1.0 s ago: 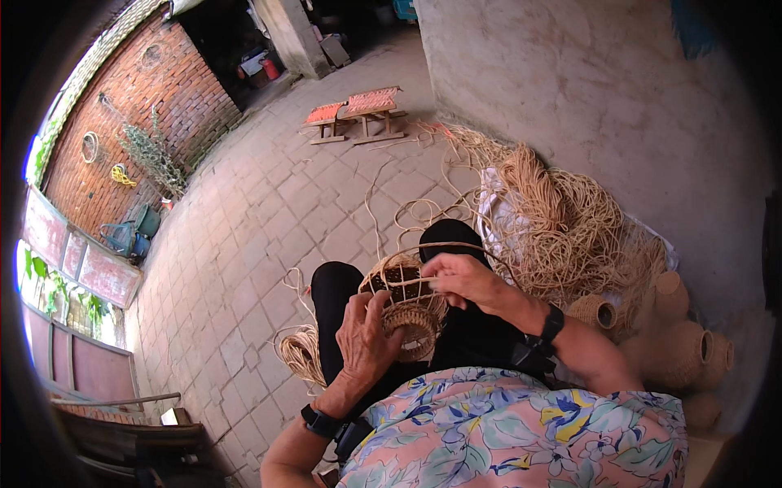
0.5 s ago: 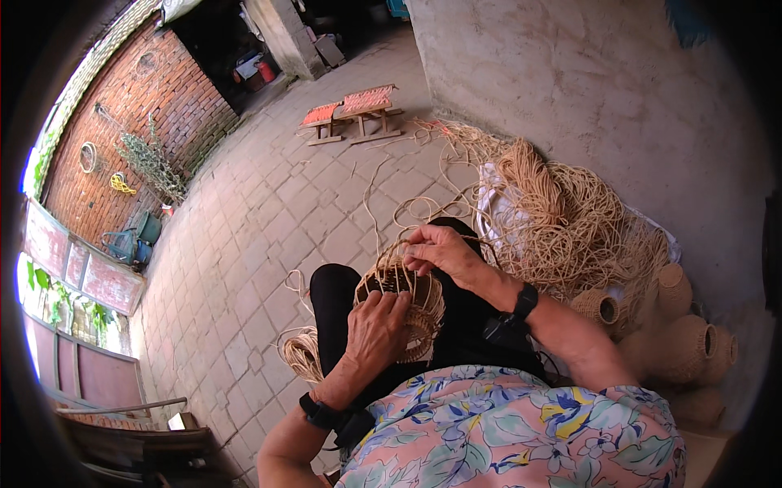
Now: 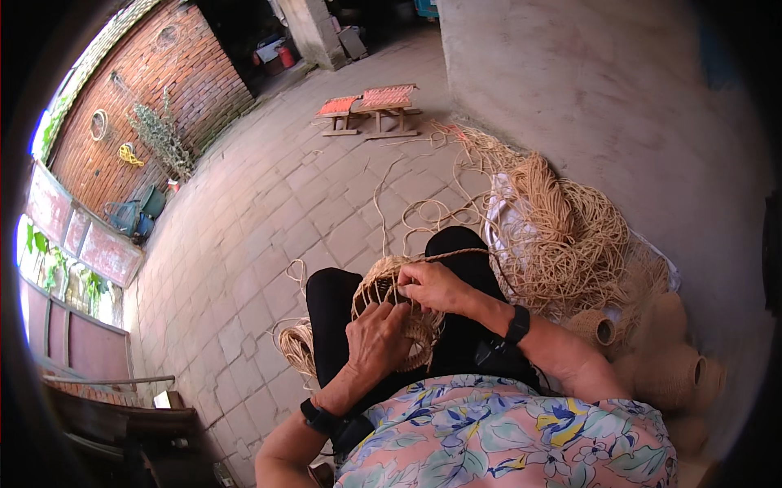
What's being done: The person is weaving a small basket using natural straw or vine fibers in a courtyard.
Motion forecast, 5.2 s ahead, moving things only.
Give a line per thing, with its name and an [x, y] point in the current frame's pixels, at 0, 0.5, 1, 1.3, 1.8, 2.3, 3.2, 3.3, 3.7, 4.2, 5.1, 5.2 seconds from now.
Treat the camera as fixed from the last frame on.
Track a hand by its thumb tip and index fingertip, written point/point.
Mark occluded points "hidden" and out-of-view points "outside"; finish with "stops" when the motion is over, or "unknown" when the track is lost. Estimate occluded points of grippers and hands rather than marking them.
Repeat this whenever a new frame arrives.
small woven straw basket: [396, 307] [375, 315] [370, 325] [393, 312] stops
left hand: [402, 331]/[405, 315] [384, 341]/[379, 320] [376, 361]/[368, 337] [330, 400]/[327, 392] [352, 422]/[354, 410] [356, 394]/[354, 377] [339, 334]/[334, 319] [337, 322]/[332, 306] [340, 286]/[335, 271] [354, 209]/[349, 195] [341, 211]/[337, 198] [338, 222]/[334, 209]
right hand: [400, 290]/[406, 291] [372, 301]/[373, 297] [387, 323]/[382, 315] [496, 324]/[489, 320] [522, 354]/[520, 351] [521, 352]/[519, 349] [513, 367]/[509, 364] [510, 366]/[505, 362] [509, 374]/[503, 371] [511, 369]/[503, 367] [515, 363]/[508, 358] [516, 372]/[508, 367]

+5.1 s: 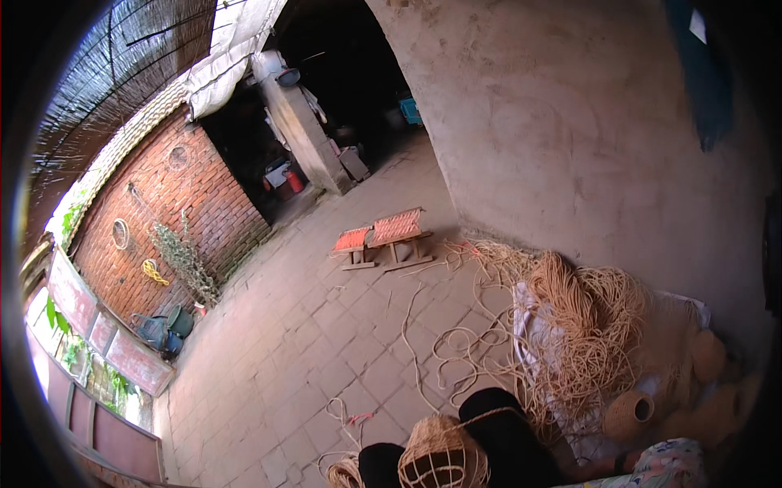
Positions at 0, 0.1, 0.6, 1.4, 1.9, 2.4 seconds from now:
small woven straw basket: [442, 459] [442, 459] [442, 459] [442, 459] [442, 459] [433, 476]
left hand: [376, 377]/[370, 364] [374, 388]/[368, 375] [373, 347]/[367, 336] outside outside outside/[422, 487]
right hand: [561, 465]/[554, 462] [563, 472]/[555, 469] [557, 446]/[550, 443] [565, 470]/[562, 464] [539, 443]/[540, 435] [429, 475]/[430, 464]

